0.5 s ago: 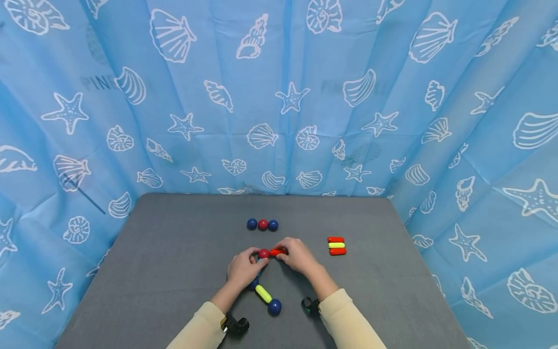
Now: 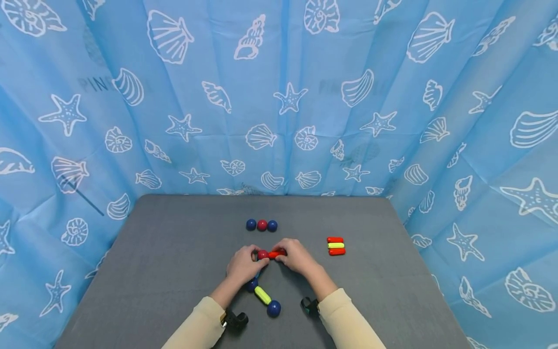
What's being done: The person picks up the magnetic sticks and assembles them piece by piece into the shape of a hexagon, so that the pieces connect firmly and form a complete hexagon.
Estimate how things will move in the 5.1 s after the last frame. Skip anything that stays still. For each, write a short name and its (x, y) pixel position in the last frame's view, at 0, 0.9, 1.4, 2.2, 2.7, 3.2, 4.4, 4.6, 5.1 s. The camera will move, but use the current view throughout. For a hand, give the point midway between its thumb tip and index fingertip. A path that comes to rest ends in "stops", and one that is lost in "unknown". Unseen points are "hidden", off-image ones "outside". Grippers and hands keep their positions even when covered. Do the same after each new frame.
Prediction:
chain of magnetic sticks and balls: (253, 285) (248, 289) (249, 292) (249, 292) (249, 292) (249, 291) (252, 295) (254, 298) (255, 301)
red magnetic stick: (275, 255) (261, 252) (264, 254) (263, 254) (263, 254) (264, 254) (263, 255) stops
blue magnetic ball: (272, 226) (272, 226) (272, 226) (272, 226) (272, 226) (277, 231) (274, 248) (272, 248) (269, 248)
right hand: (279, 255) (286, 244) (288, 235) (279, 225) (278, 225) (282, 231) (279, 248) stops

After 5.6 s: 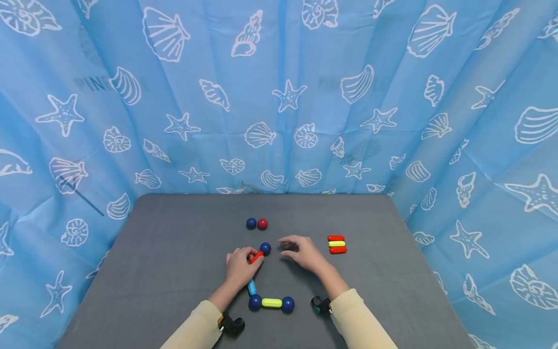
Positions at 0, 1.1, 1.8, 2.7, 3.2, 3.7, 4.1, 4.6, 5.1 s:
red magnetic stick: (337, 250) (337, 250) (337, 250) (339, 257) (333, 256) (313, 248) (299, 246) (287, 246) (280, 246)
right hand: (286, 248) (311, 248) (335, 249) (345, 260) (337, 258) (317, 249) (303, 249) (290, 247) (283, 247)

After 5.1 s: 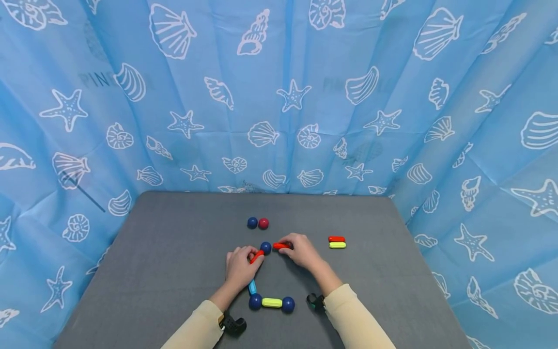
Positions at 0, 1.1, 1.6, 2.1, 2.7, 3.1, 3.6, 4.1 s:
chain of magnetic sticks and balls: (255, 302) (260, 304) (261, 308) (262, 311) stops
red magnetic stick: (257, 256) (257, 256) (250, 266) (243, 276) stops
blue magnetic ball: (266, 248) (262, 248) (259, 249) (247, 253) stops
red magnetic stick: (282, 246) (277, 248) (273, 248) (260, 250) stops
red magnetic ball: (263, 223) (263, 223) (263, 223) (263, 223) (263, 223) (263, 223) (266, 225) (273, 233)
left hand: (267, 255) (264, 251) (276, 248) (263, 251) stops
right hand: (284, 247) (283, 248) (280, 249) (281, 242) (279, 225) (270, 220) (270, 224) (276, 233)

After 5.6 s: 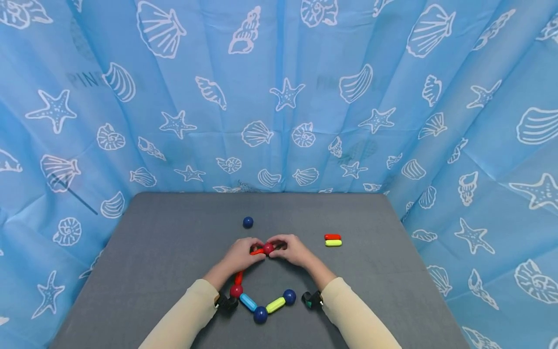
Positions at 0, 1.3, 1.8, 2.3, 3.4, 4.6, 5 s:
chain of magnetic sticks and balls: (261, 314) (267, 315) (280, 314) stops
red magnetic stick: (239, 278) (235, 289) (245, 291) stops
red magnetic stick: (257, 252) (240, 257) (248, 259) (249, 255) stops
red magnetic ball: (269, 249) (250, 248) (256, 249) stops
yellow magnetic stick: (333, 243) (333, 243) (333, 244) (333, 248) (300, 244) (274, 249) (272, 248)
left hand: (270, 251) (250, 256) (257, 257) (261, 250) stops
right hand: (274, 249) (325, 240) (339, 244) (338, 251) (305, 245) (279, 250) (278, 250)

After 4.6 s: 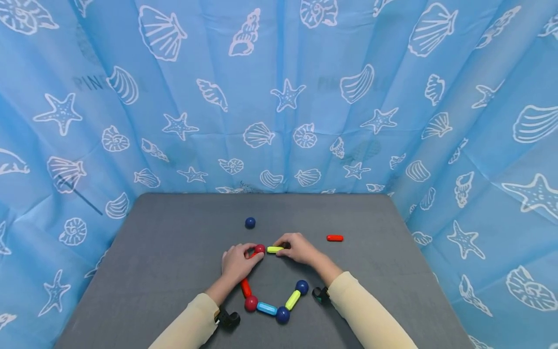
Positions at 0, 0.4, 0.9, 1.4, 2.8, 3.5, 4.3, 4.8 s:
red magnetic stick: (246, 288) (246, 288) (245, 289) (239, 299) (238, 305) (238, 304) (239, 301) (240, 299)
red magnetic stick: (251, 255) (250, 254) hidden hidden (233, 278) (233, 277) (236, 275) (239, 273)
red magnetic ball: (260, 249) (259, 249) (259, 250) (243, 253) (238, 257) (238, 256) (243, 253) (247, 254)
yellow magnetic stick: (276, 249) (273, 249) (271, 248) (256, 251) (252, 254) (252, 255) (257, 253) (261, 253)
blue magnetic ball: (250, 223) (250, 223) (250, 223) (250, 223) (253, 223) (268, 231) (276, 249) (275, 250)
left hand: (265, 250) (264, 250) (274, 250) (259, 254) (255, 257) (255, 257) (259, 255) (263, 255)
right hand: (280, 251) (279, 250) (281, 248) (282, 240) (260, 226) (271, 234) (280, 249) (278, 250)

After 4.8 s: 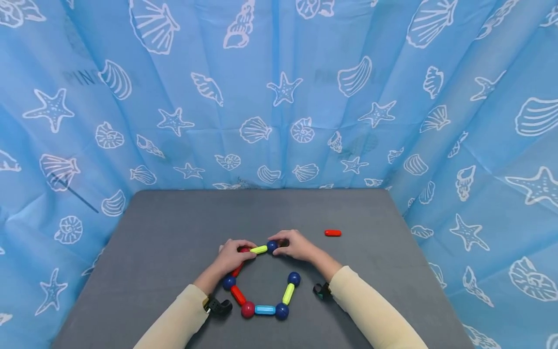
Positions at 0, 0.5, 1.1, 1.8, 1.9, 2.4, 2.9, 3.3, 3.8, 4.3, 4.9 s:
chain of magnetic sticks and balls: (282, 311) (281, 310) (282, 313) (284, 285) (284, 284) (284, 284) (284, 285) (272, 298) (274, 296) (275, 290) (274, 287)
red magnetic stick: (238, 296) (242, 288) (241, 286) (239, 275) (238, 274) (238, 272) (238, 272) (236, 267) hidden hidden (246, 259)
blue magnetic ball: (228, 282) (231, 278) (234, 272) (233, 261) (233, 259) (234, 259) (234, 259) (233, 259) (235, 258) (241, 252) (247, 244)
red magnetic stick: (237, 269) (241, 265) (245, 259) (245, 250) (244, 249) (244, 248) (244, 248) (244, 249) (247, 248) (253, 244) (258, 239)
red magnetic ball: (245, 250) (254, 247) (253, 247) (253, 240) (254, 239) (254, 238) (254, 238) (254, 238) (257, 239) (263, 236) (269, 233)
yellow magnetic stick: (259, 249) (267, 246) (267, 246) (267, 240) (267, 239) (268, 238) (268, 238) (268, 239) (271, 241) (277, 239) (282, 238)
blue magnetic ball: (273, 246) (280, 244) (281, 245) (281, 241) (281, 240) (281, 239) (281, 239) (281, 240) (284, 242) (290, 242) (295, 241)
red magnetic stick: (332, 233) (332, 233) (332, 233) (316, 234) (311, 238) (296, 246) (287, 252) (287, 253) (289, 254) (293, 254) (296, 255)
left hand: (261, 252) (268, 247) (298, 297) (292, 286) (291, 285) (291, 285) (292, 286) (272, 298) (262, 296) (266, 286) (255, 258)
right hand: (276, 246) (283, 245) (303, 234) (322, 238) (317, 240) (300, 245) (291, 251) (291, 251) (294, 255) (299, 255) (304, 250)

